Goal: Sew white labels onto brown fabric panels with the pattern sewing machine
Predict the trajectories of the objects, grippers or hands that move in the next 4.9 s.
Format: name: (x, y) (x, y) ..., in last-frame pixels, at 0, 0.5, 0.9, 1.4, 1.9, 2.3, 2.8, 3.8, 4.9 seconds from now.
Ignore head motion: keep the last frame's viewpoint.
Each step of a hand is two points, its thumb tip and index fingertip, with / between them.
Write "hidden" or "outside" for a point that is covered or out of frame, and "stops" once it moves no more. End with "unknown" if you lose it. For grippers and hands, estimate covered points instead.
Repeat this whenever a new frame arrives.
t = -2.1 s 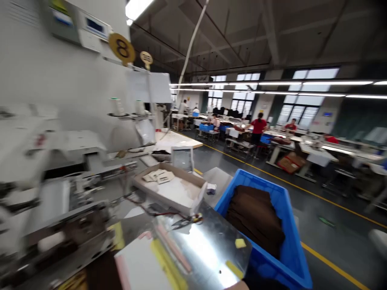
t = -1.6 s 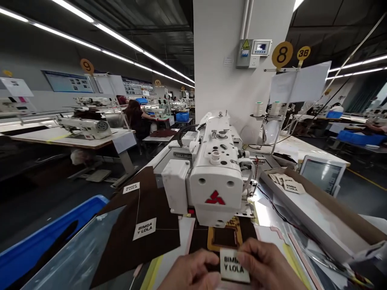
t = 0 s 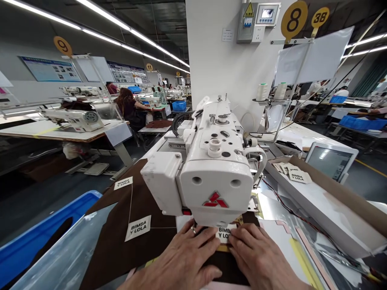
white BIMBA Y LOLA label: (226, 234) (227, 233) (226, 233) (219, 236) stops
left hand: (209, 273)/(222, 245) (213, 273)/(220, 237) (215, 270)/(223, 238) (210, 267)/(223, 243) (210, 267)/(222, 242) (212, 267)/(223, 240) (204, 266)/(218, 239) (209, 277)/(221, 246) (199, 280)/(215, 245)
right hand: (234, 247)/(228, 244) (245, 239)/(235, 234) (237, 259)/(232, 248) (224, 249)/(218, 240) (220, 261)/(217, 242) (222, 257)/(213, 240) (225, 253)/(217, 245) (224, 264)/(215, 241) (223, 266)/(212, 240)

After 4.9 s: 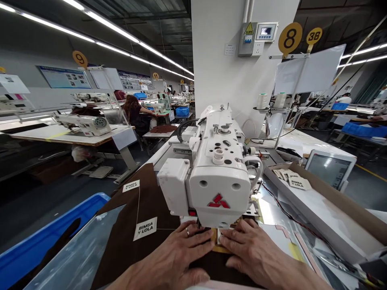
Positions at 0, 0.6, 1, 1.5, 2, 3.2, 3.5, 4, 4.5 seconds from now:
white BIMBA Y LOLA label: (220, 237) (219, 236) (219, 237) (217, 232) (217, 229) (211, 235) (216, 235) stops
brown fabric panel: (218, 259) (218, 259) (218, 259) (217, 251) (218, 245) (212, 259) (218, 254) (218, 250) (215, 252)
left hand: (202, 278)/(218, 245) (205, 280)/(219, 245) (204, 281)/(221, 247) (202, 261)/(218, 236) (203, 253)/(220, 231) (199, 256)/(208, 242) (201, 263)/(215, 243) (208, 271)/(220, 241) (205, 271)/(221, 242)
right hand: (226, 265)/(215, 241) (225, 265)/(215, 242) (225, 266)/(214, 243) (225, 251)/(217, 237) (226, 245)/(221, 236) (220, 276)/(214, 246) (222, 273)/(216, 244) (226, 259)/(220, 248) (223, 268)/(217, 249)

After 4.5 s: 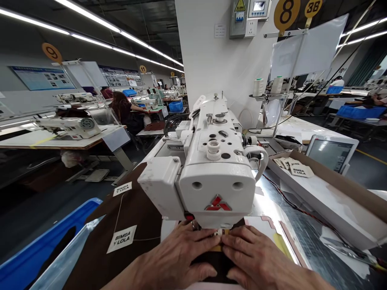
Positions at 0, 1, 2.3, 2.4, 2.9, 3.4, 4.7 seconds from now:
white BIMBA Y LOLA label: (220, 234) (219, 236) (219, 235) (219, 232) hidden hidden (226, 251)
brown fabric panel: (218, 259) (224, 256) (227, 254) (227, 250) (224, 240) (219, 241) (227, 265)
left hand: (209, 274)/(224, 242) (205, 268)/(221, 241) (204, 263)/(222, 238) (204, 257)/(221, 233) (203, 248)/(218, 226) (189, 252)/(200, 226) (187, 259)/(194, 261)
right hand: (228, 271)/(220, 250) (251, 275)/(244, 249) (251, 269)/(245, 248) (251, 268)/(245, 245) (253, 269)/(246, 243) (252, 268)/(245, 250) (246, 283)/outside

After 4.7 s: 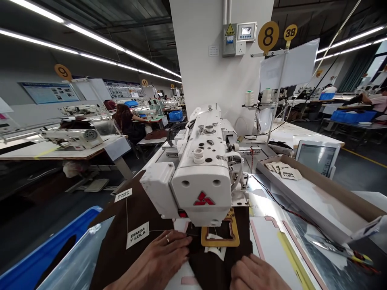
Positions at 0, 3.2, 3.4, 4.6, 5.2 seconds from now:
white BIMBA Y LOLA label: (216, 246) (152, 219) stops
brown fabric panel: (218, 259) (145, 230) stops
thin white backing sheet: hidden (335, 281) (270, 271) (222, 262) (222, 260)
right hand: (235, 276)/outside (347, 274)/(341, 285) (291, 286)/(281, 281) unknown

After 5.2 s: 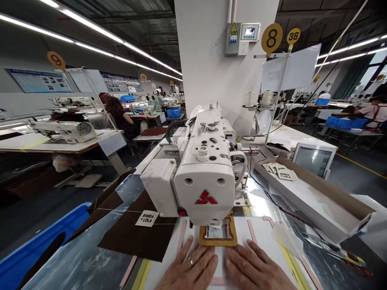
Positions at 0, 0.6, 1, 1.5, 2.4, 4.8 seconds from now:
thin white backing sheet: (220, 259) (218, 254) (217, 247) (216, 239) (216, 231) hidden
left hand: outside/(218, 258) outside/(215, 254) outside/(217, 245) stops
right hand: (237, 279)/(226, 261) (235, 282)/(226, 258) (234, 276)/(227, 251) (232, 276)/(224, 249) (216, 270)/(212, 245) unknown

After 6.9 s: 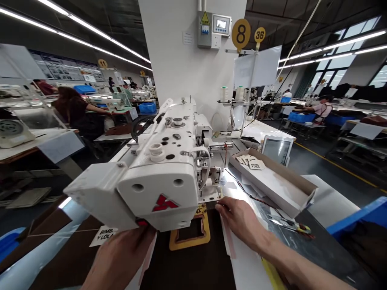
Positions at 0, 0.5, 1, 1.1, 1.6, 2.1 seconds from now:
brown fabric panel: (187, 258) (190, 236) (186, 252) (189, 252) (190, 251) (194, 263)
right hand: (220, 204)/(220, 213) (218, 249)/(210, 238) (210, 237)/(208, 216) (212, 239)/(209, 218) (213, 233)/(210, 214) (216, 243)/(210, 223)

